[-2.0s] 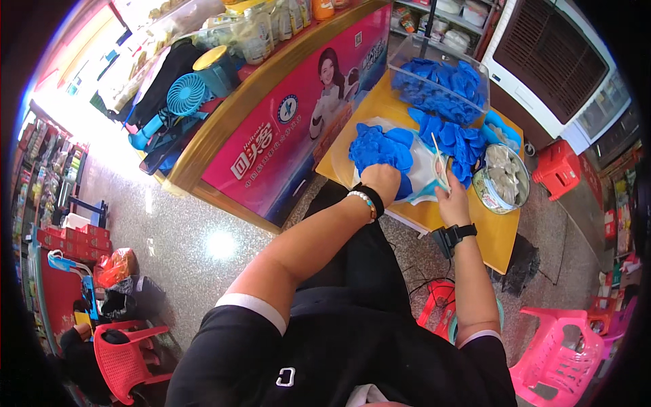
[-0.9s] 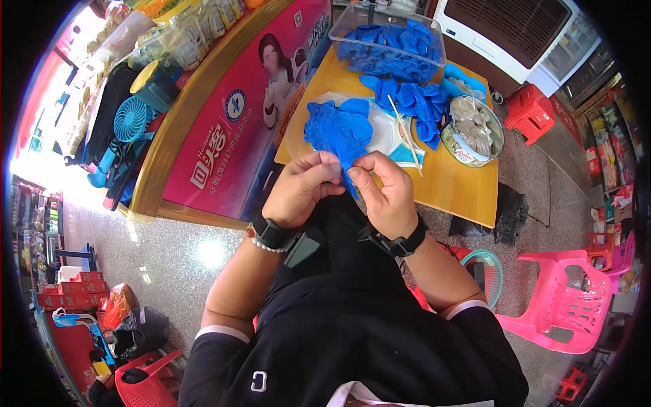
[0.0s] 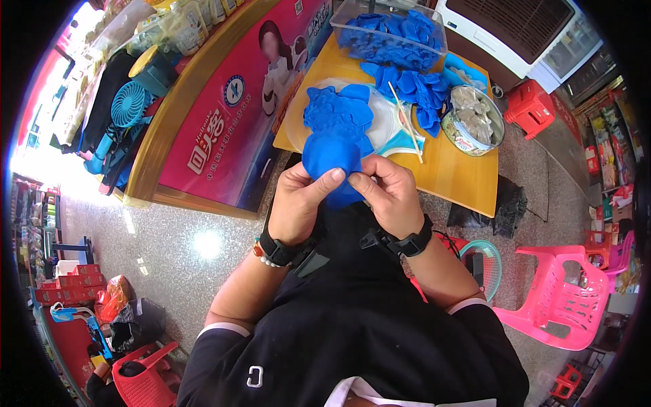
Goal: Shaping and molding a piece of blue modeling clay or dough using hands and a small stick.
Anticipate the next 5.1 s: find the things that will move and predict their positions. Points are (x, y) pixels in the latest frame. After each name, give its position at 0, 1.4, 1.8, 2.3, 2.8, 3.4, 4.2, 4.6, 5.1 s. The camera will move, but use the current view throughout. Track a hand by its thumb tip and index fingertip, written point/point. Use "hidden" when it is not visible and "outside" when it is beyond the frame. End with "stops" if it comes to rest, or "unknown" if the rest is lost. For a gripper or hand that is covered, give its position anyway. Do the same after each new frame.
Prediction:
blue petal-shaped fabric piece: (333, 165) (338, 160) (337, 188) (338, 197) (338, 195) (338, 186) (346, 165) (341, 157) (339, 149)
left hand: (339, 172)/(343, 162) (337, 186)/(318, 185) (338, 174)/(341, 162) (336, 171)/(333, 183) (334, 182)/(337, 176) (341, 187)/(350, 180) (339, 173)/(340, 162) (328, 162)/(331, 155) (332, 163)/(330, 164)
right hand: (351, 178)/(361, 185) (357, 171)/(372, 175) (352, 179)/(358, 179) (345, 189)/(364, 191) (350, 185)/(360, 186) (349, 190)/(372, 192) (344, 179)/(359, 181) (341, 179)/(349, 174) (344, 168)/(351, 166)

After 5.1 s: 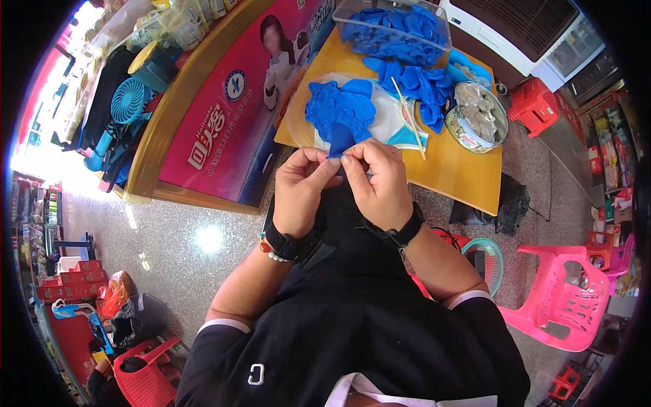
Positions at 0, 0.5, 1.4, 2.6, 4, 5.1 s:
blue petal-shaped fabric piece: (341, 144) (334, 163) (324, 168) (345, 165) (334, 157) (358, 174)
left hand: (333, 159)/(331, 159) (334, 168)/(335, 152) (327, 174)/(332, 154) (336, 164)/(345, 153) (309, 149)/(323, 153) (344, 186)/(354, 175)
right hand: (345, 164)/(353, 162) (328, 193)/(336, 193) (335, 187)/(352, 181) (350, 161)/(350, 154) (367, 154)/(361, 156) (363, 162)/(351, 166)

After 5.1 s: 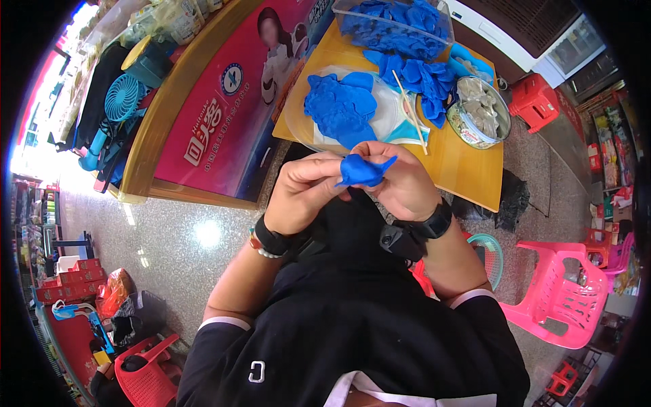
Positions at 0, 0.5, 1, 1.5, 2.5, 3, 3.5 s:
blue petal-shaped fabric piece: (361, 171) (357, 163) (333, 147) (329, 155) (323, 152) (339, 158) (340, 149)
left hand: (345, 183)/(357, 172) (335, 170)/(337, 163) (325, 156)/(319, 145) (325, 161)/(319, 150) (322, 162)/(325, 139) (328, 154)/(344, 150) (332, 150)/(351, 144)
right hand: (366, 158)/(354, 162) (353, 166)/(348, 171) (337, 177)/(352, 165) (336, 189)/(347, 186) (343, 169)/(346, 166) (352, 148)/(352, 144) (353, 142)/(349, 139)

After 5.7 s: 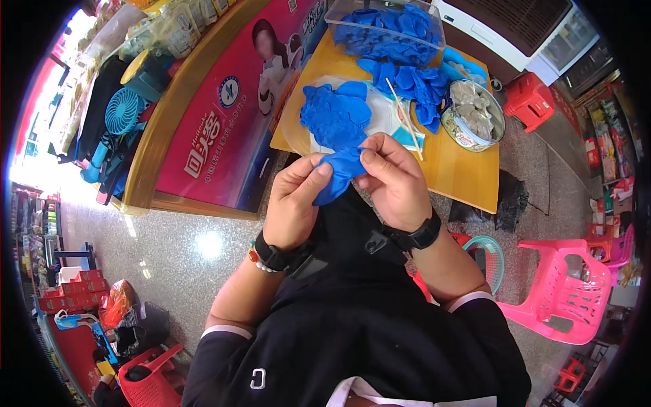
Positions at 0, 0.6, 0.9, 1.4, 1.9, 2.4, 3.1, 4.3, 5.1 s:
blue petal-shaped fabric piece: (339, 171) (356, 189) (342, 166) (339, 163) (344, 157) (333, 158) (315, 144) (326, 166) (308, 156)
left hand: (329, 169)/(339, 166) (367, 224)/(360, 219) (347, 184)/(352, 194) (344, 190)/(349, 202) (350, 203)/(345, 193) (345, 190)/(350, 148) (329, 172)/(330, 140) (303, 148)/(349, 136) (281, 146)/(316, 136)
right hand: (366, 151)/(366, 154) (357, 147)/(355, 151) (348, 147)/(348, 160) (355, 140)/(352, 157) (351, 151)/(350, 160) (335, 174)/(340, 177) (354, 158)/(355, 160) (352, 158)/(357, 162) (359, 248)/(354, 258)

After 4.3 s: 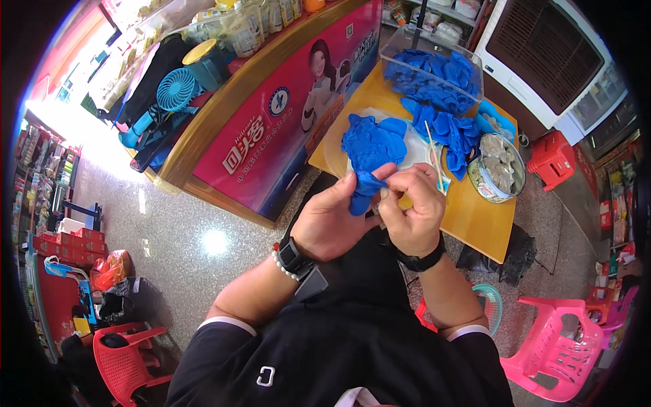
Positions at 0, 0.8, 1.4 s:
blue petal-shaped fabric piece: (364, 190) (351, 178) (346, 168)
left hand: (349, 169)/(388, 168) (329, 164)/(360, 161) (327, 160)/(353, 152)
right hand: (388, 188)/(392, 192) (391, 260)/(387, 266) (404, 331)/(410, 338)

